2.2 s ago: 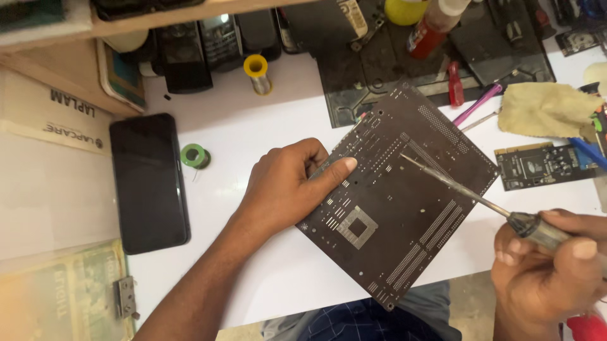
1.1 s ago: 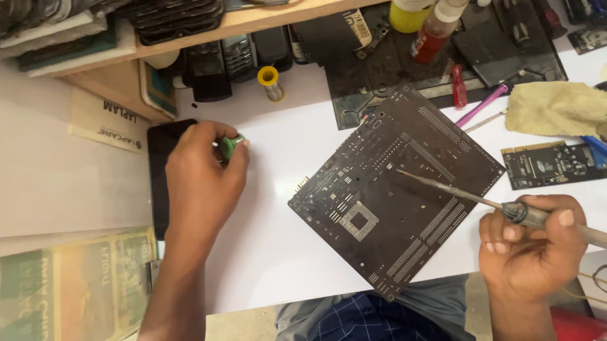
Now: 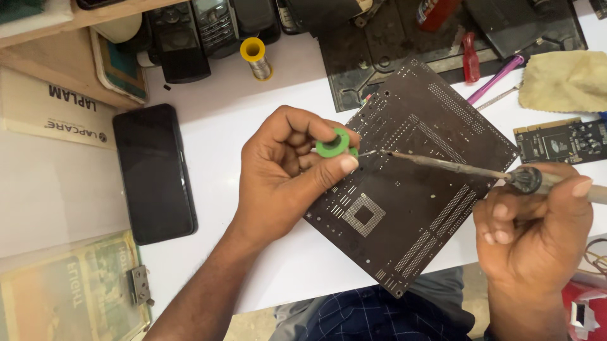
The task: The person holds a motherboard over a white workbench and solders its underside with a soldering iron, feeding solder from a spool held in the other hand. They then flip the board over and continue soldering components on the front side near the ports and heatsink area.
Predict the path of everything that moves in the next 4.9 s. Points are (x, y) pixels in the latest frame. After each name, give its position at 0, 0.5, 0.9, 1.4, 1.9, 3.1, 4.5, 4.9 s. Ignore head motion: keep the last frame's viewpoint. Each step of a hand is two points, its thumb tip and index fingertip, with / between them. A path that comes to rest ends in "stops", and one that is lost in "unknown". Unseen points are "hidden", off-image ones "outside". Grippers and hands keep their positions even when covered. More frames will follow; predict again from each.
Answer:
green solder spool: (336, 146) (334, 129) (334, 125) (332, 115) (331, 108) (328, 97) (300, 47) (308, 62)
soldering iron: (523, 179) (515, 162) (514, 158) (508, 149) (506, 143) (499, 132) (478, 154) (453, 162)
left hand: (346, 161)/(327, 139) (345, 146)/(332, 115) (346, 141)/(330, 112) (343, 130)/(325, 102) (341, 121)/(324, 93) (338, 112)/(321, 85) (313, 44)/(291, 31) (321, 58)/(300, 48)
right hand: (593, 193)/(531, 192) (586, 170)/(527, 170) (584, 167)/(528, 166) (576, 155)/(523, 158) (573, 145)/(520, 148) (563, 133)/(512, 139) (501, 168)/(516, 154) (464, 177)/(490, 148)

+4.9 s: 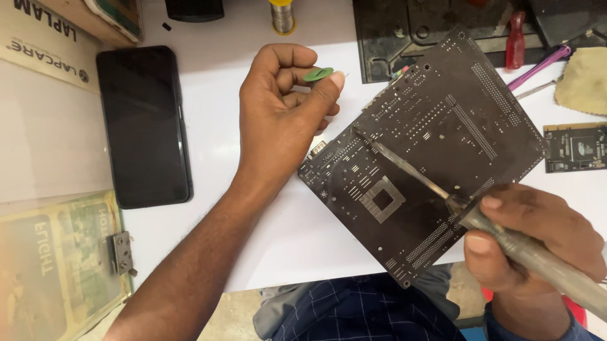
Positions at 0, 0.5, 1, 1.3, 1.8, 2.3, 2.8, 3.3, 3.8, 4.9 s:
green solder spool: (320, 79) (323, 87) (328, 91) (332, 95) (339, 100) (345, 109) (341, 116) (340, 119) (338, 127) (356, 150)
soldering iron: (462, 208) (456, 221) (460, 225) (466, 229) (471, 234) (476, 247) (476, 249) (472, 254) (474, 262) (554, 233)
left hand: (336, 78)/(312, 61) (337, 88)/(315, 69) (342, 91)/(322, 72) (346, 95)/(325, 77) (353, 101)/(332, 81) (359, 110)/(338, 90) (357, 116)/(335, 96) (355, 121)/(334, 100) (354, 130)/(333, 109) (358, 160)/(350, 132)
right hand: (474, 229)/(502, 200) (466, 238)/(498, 220) (470, 245)/(504, 225) (476, 251)/(507, 229) (479, 254)/(511, 234) (483, 264)/(516, 247) (485, 271)/(518, 255) (481, 277)/(516, 258) (486, 285)/(515, 260) (597, 269)/(559, 254)

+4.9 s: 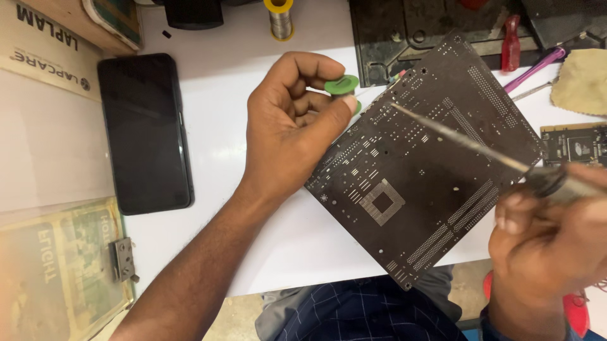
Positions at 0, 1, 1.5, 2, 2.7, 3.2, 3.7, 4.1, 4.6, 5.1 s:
green solder spool: (344, 93) (359, 114) (359, 113) (337, 98) (327, 94) (328, 96) (332, 99) stops
soldering iron: (544, 178) (544, 154) (542, 154) (529, 176) (471, 211) (462, 221) (469, 225) (467, 224) (465, 228) (471, 221)
left hand: (346, 102)/(338, 75) (358, 126)/(354, 98) (359, 126)/(354, 98) (341, 106)/(332, 82) (331, 99)/(320, 78) (332, 101)/(322, 80) (335, 105)/(324, 84) stops
right hand: (587, 208)/(549, 199) (605, 174)/(551, 179) outside/(550, 180) (594, 193)/(543, 192) (500, 236)/(518, 206) (484, 248)/(501, 217) (489, 250)/(516, 225) (484, 249)/(510, 221) (484, 252)/(506, 230) (487, 244)/(512, 221)

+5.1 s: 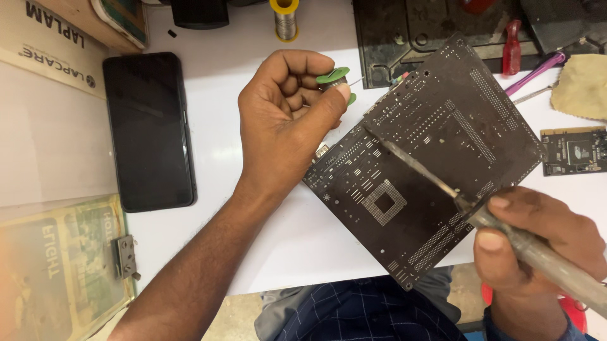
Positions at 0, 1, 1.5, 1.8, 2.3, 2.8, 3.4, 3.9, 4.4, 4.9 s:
soldering iron: (470, 207) (465, 211) (460, 212) (459, 212) (455, 210) (464, 213) (462, 210) (462, 207) (461, 203) (471, 186)
right hand: (486, 229)/(511, 207) (489, 230)/(513, 206) (479, 234)/(502, 213) (479, 236)/(504, 209) (474, 232)/(496, 215) (483, 233)/(509, 213) (486, 231)/(511, 209) (485, 225)/(507, 211) (488, 220)/(503, 205) (513, 206)/(504, 191)

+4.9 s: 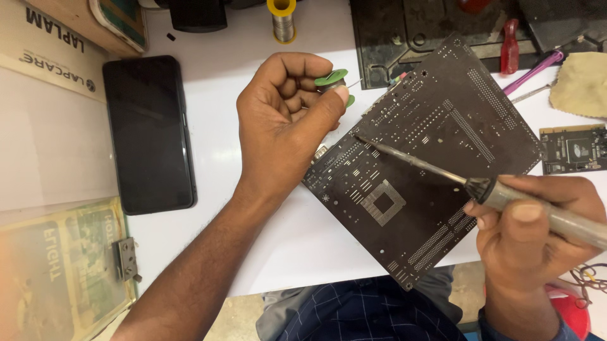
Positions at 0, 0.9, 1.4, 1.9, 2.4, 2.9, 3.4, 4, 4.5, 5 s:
green solder spool: (334, 85) (326, 80) (321, 77) (314, 70) (322, 75) stops
soldering iron: (482, 189) (571, 184) (552, 181) (571, 201) (555, 197) (540, 217) (532, 216) (524, 226) (527, 225) (521, 227)
left hand: (337, 92)/(327, 71) (330, 84)/(319, 66) (326, 81)/(315, 63) (322, 72)/(310, 55) (325, 76)/(314, 61) stops
right hand: (525, 210)/(515, 193) outside/(575, 196) outside/(557, 193) outside/(571, 207) (604, 221)/(574, 203) (586, 239)/(572, 211) (578, 240)/(569, 210) (558, 247)/(553, 235) (563, 248)/(555, 235) (560, 246)/(552, 226)

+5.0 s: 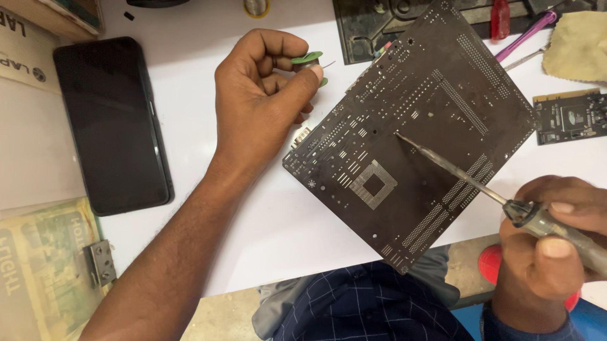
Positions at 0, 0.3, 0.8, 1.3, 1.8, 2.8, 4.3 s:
soldering iron: (519, 212) (517, 212) (517, 209) (517, 212) (514, 213) (513, 212) (545, 162)
right hand: (558, 230)/(549, 209) (557, 233)/(549, 212) (557, 228)/(546, 214) (559, 231)/(547, 216) (557, 231)/(546, 216) (554, 234)/(544, 214) (606, 174)/(559, 179)

